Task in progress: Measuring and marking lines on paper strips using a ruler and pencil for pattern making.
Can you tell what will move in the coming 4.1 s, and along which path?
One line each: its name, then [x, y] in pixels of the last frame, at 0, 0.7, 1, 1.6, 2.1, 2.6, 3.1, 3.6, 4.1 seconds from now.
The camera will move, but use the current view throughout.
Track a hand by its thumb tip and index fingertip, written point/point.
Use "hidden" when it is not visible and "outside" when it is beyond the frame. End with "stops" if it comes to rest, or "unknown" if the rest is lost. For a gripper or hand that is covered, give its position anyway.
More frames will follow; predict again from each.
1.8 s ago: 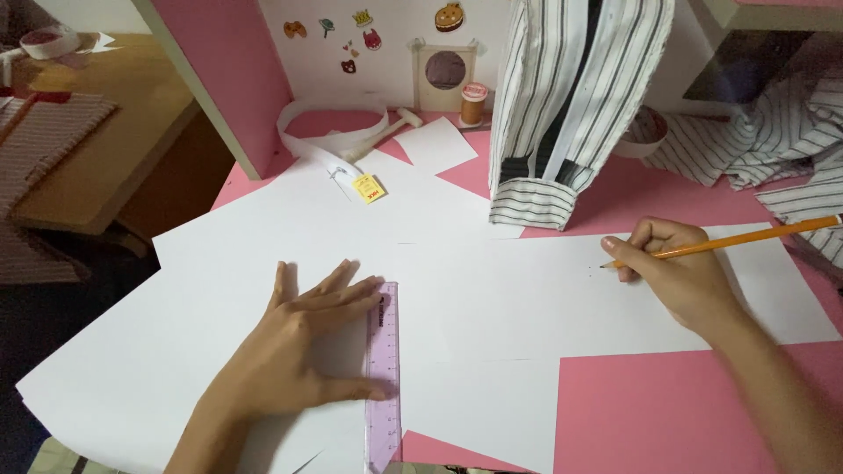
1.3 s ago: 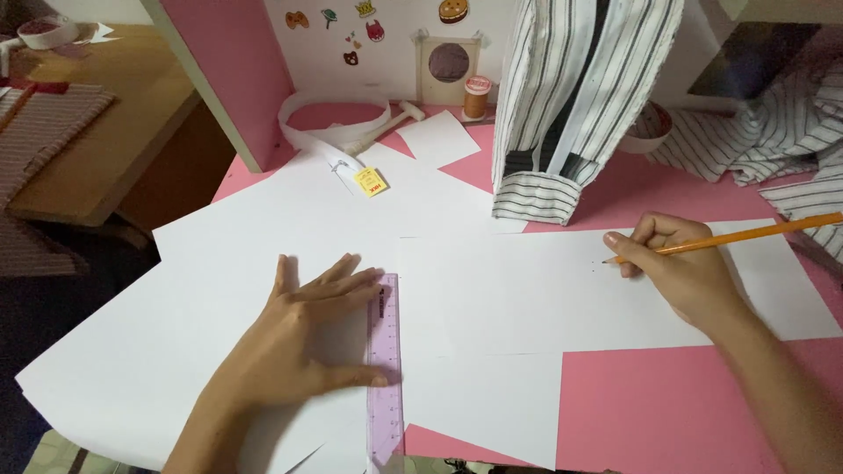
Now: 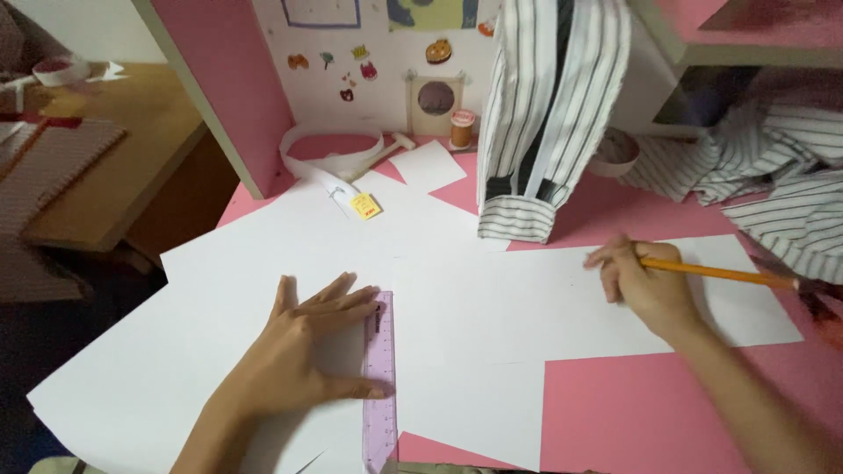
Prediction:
translucent purple ruler: [379, 395] [383, 374] [405, 336] [719, 378] [736, 371] [698, 296] [681, 274] [675, 281] [674, 284]
orange pencil: [698, 270] [683, 328] [813, 453] [777, 462] outside [742, 215] [754, 210] stops
long white paper strip: [590, 300] [593, 324] [640, 370] [629, 344] [609, 329] stops
left hand: [386, 400]/[382, 298] [377, 378]/[372, 287] [396, 271]/[381, 212] [719, 266]/[704, 226] [785, 377]/[694, 260] [730, 291]/[688, 206] [698, 271]/[687, 215] [682, 308]/[685, 220] [683, 310]/[684, 221]
right hand: [616, 231]/[607, 287] [633, 350]/[667, 293] [728, 434]/[782, 396] [732, 419]/[763, 421] [801, 231]/[782, 236] [687, 191]/[696, 190] [701, 182]/[707, 203] stops

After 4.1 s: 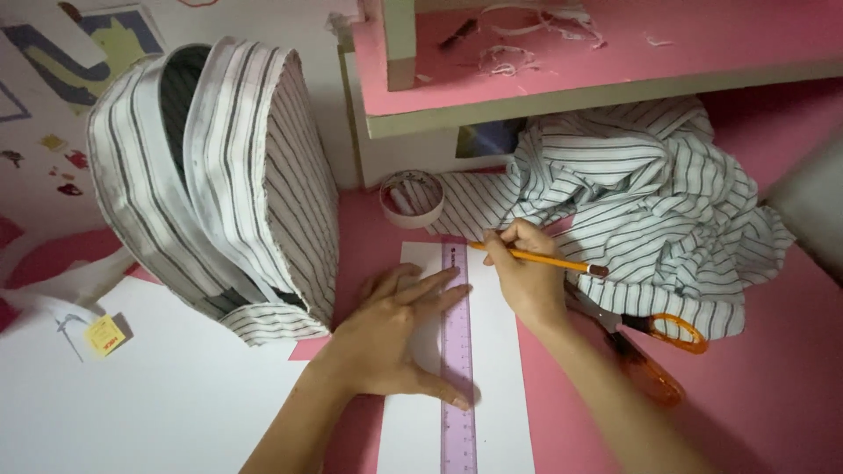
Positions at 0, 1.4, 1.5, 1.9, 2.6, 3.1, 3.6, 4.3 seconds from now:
translucent purple ruler: [457, 375] [459, 387] [458, 391] [453, 402] [449, 409] [450, 406] [452, 406] [450, 423]
orange pencil: [537, 258] [523, 267] [522, 268] [516, 272] [534, 261] [531, 260] [517, 269] [526, 366]
left hand: [462, 413]/[469, 287] [463, 419]/[462, 284] [463, 419]/[462, 284] [462, 429]/[460, 290] [460, 440]/[457, 287] [462, 439]/[457, 289] [459, 439]/[455, 289] [454, 452]/[455, 294]
right hand: [487, 232]/[497, 256] [481, 241]/[492, 263] [481, 243]/[492, 263] [479, 244]/[486, 260] [491, 238]/[497, 255] [486, 235]/[492, 251] [480, 249]/[485, 261] [480, 323]/[500, 348]

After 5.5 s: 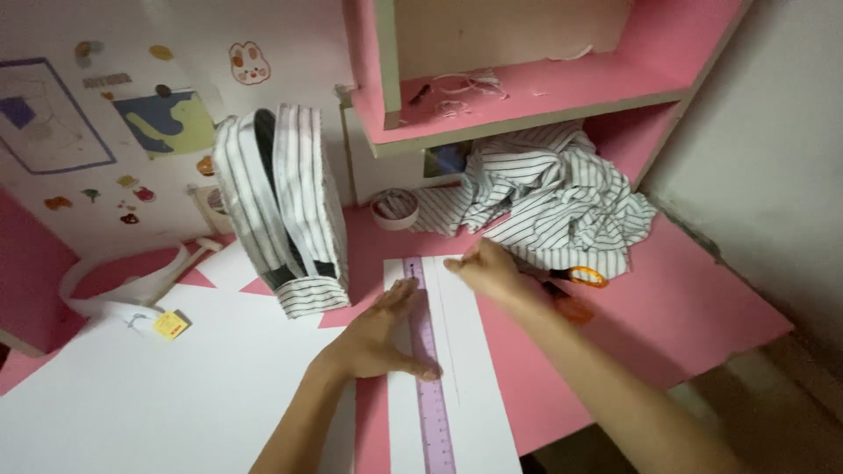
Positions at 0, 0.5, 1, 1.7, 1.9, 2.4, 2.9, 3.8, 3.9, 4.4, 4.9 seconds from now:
translucent purple ruler: [428, 373] [425, 374] [429, 351] [448, 343] [455, 347] [459, 347] [459, 344] [463, 359] stops
orange pencil: hidden hidden [464, 212] [470, 223] [511, 257] [502, 256] [496, 257] stops
long white paper strip: [447, 371] [446, 365] [433, 297] [434, 288] stops
left hand: [438, 385]/[415, 293] [437, 389]/[418, 300] [436, 363]/[432, 301] [457, 359]/[448, 297] [471, 374]/[451, 298] [475, 384]/[453, 301] stops
right hand: [444, 265]/[465, 268] [444, 259]/[467, 247] [443, 188]/[460, 191] [459, 191]/[468, 200] [494, 216]/[467, 238] [456, 246]/[479, 262] [453, 248]/[468, 267] [453, 253]/[470, 270] stops

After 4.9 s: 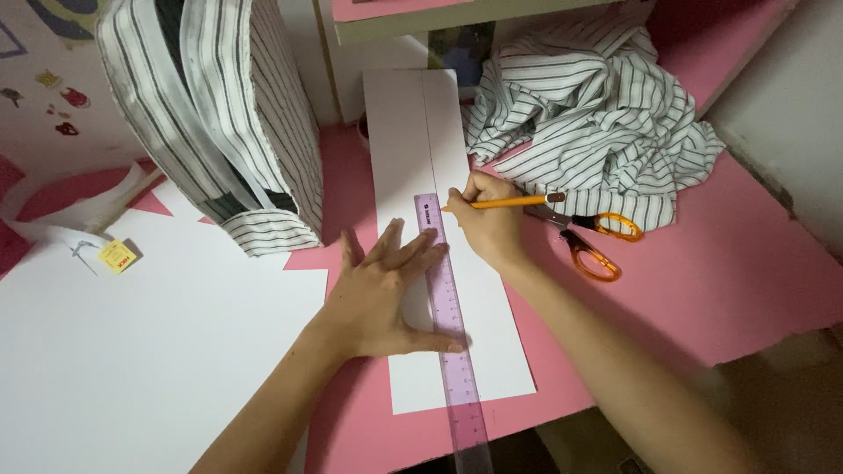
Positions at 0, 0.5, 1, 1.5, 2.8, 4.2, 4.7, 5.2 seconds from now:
translucent purple ruler: [449, 324] [444, 320] [446, 321] [447, 322] [369, 384] [304, 406] stops
orange pencil: [504, 203] [514, 195] [510, 197] [506, 199] [518, 199] [520, 202] [522, 202] [579, 312]
left hand: [460, 352]/[443, 244] [456, 350]/[441, 243] [458, 348]/[442, 243] [458, 349]/[441, 243] [393, 384]/[460, 359] [377, 399]/[417, 391] [379, 397]/[418, 393] [379, 402]/[421, 398]
right hand: [450, 189]/[467, 211] [457, 182]/[476, 204] [452, 186]/[469, 206] [452, 186]/[469, 209] [474, 157]/[451, 184] [460, 161]/[449, 187] [463, 161]/[449, 187] [442, 276]/[444, 289]

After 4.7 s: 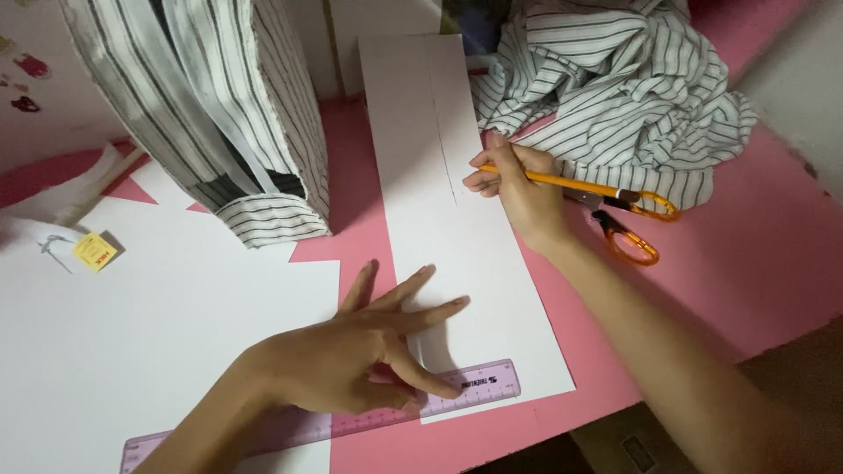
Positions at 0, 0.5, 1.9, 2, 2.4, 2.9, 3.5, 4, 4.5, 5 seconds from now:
translucent purple ruler: [329, 421] [327, 420] [331, 419] [335, 406] [437, 323] [479, 331] [475, 320] [473, 314] [475, 323] [477, 326]
orange pencil: [560, 182] [653, 306] [619, 306] [622, 293] [619, 292] [615, 290] [584, 168] [530, 166] [523, 164] [514, 167]
left hand: [414, 407]/[460, 400] [415, 412]/[462, 405] [417, 417]/[458, 404] [416, 394]/[459, 374] [464, 263]/[454, 208] [502, 318]/[462, 218] [499, 315]/[459, 210] stops
right hand: [494, 136]/[474, 166] [484, 267]/[485, 282] [502, 336]/[551, 377] [525, 304]/[552, 355] [525, 301]/[554, 355] [518, 304]/[543, 353] [478, 158]/[502, 164] [458, 161]/[470, 178] [455, 163]/[467, 178] [456, 168]/[469, 183]

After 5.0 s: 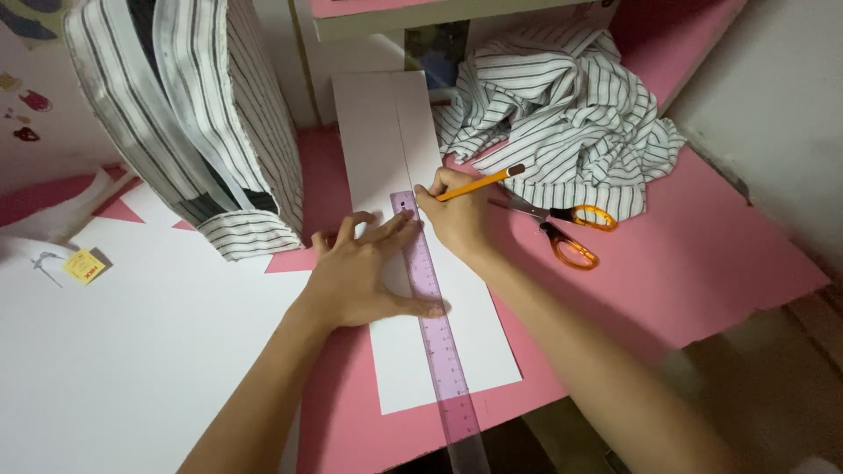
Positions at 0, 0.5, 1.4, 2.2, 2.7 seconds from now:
translucent purple ruler: [435, 327] [435, 328] [406, 329] [332, 365] [332, 365]
orange pencil: [472, 186] [460, 194] [584, 332] [519, 220] [515, 243]
long white paper strip: [410, 232] [410, 232] [410, 232] [432, 247] [432, 250]
left hand: [447, 312]/[415, 225] [447, 315]/[416, 226] [417, 318]/[414, 216] [403, 254]/[356, 206] [369, 244]/[345, 215]
right hand: [419, 188]/[431, 200] [415, 193]/[431, 207] [479, 326]/[509, 353] [493, 254]/[527, 226] [564, 251]/[565, 224]

